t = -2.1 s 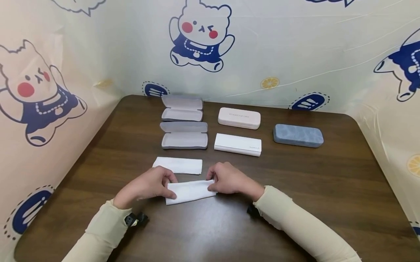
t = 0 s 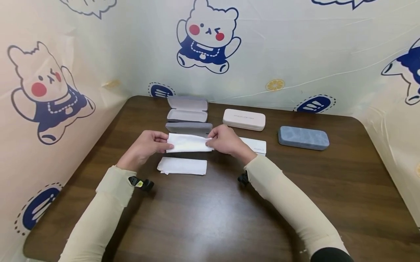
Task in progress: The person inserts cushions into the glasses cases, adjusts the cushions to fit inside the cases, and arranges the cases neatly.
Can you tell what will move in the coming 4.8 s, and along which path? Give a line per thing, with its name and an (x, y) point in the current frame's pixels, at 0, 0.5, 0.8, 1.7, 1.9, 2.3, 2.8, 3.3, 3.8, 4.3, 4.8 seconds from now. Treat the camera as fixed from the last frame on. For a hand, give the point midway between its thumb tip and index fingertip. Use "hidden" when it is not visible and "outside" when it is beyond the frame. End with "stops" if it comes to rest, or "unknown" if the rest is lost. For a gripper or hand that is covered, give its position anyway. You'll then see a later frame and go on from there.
gray case with glasses logo: (189, 130) (189, 130) (189, 130) (189, 130) (189, 130) (187, 136) (187, 137) stops
left hand: (166, 144) (165, 137) (164, 137) (162, 137) (161, 135) (166, 139) (167, 138) (165, 142) (154, 153) (156, 161) (156, 164)
right hand: (201, 143) (200, 136) (198, 137) (206, 134) (205, 126) (199, 134) (199, 139) (198, 143) (200, 146) (197, 164) (196, 164)

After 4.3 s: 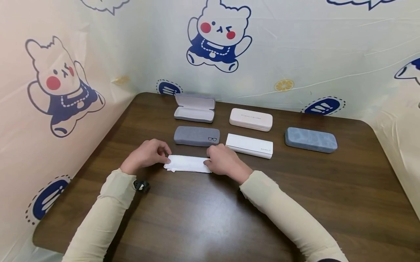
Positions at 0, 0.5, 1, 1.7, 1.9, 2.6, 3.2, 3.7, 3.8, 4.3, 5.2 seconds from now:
white folded cloth: (188, 164) (188, 164) (187, 158) (190, 133) (191, 126) (192, 112) (193, 112) stops
left hand: (163, 158) (163, 160) (165, 150) (166, 127) (167, 120) (169, 106) (171, 104) (174, 107) (174, 108) (170, 108) (170, 99)
right hand: (204, 162) (203, 162) (201, 159) (205, 130) (204, 122) (204, 110) (203, 111) (206, 112) (206, 112) (210, 105) (207, 99)

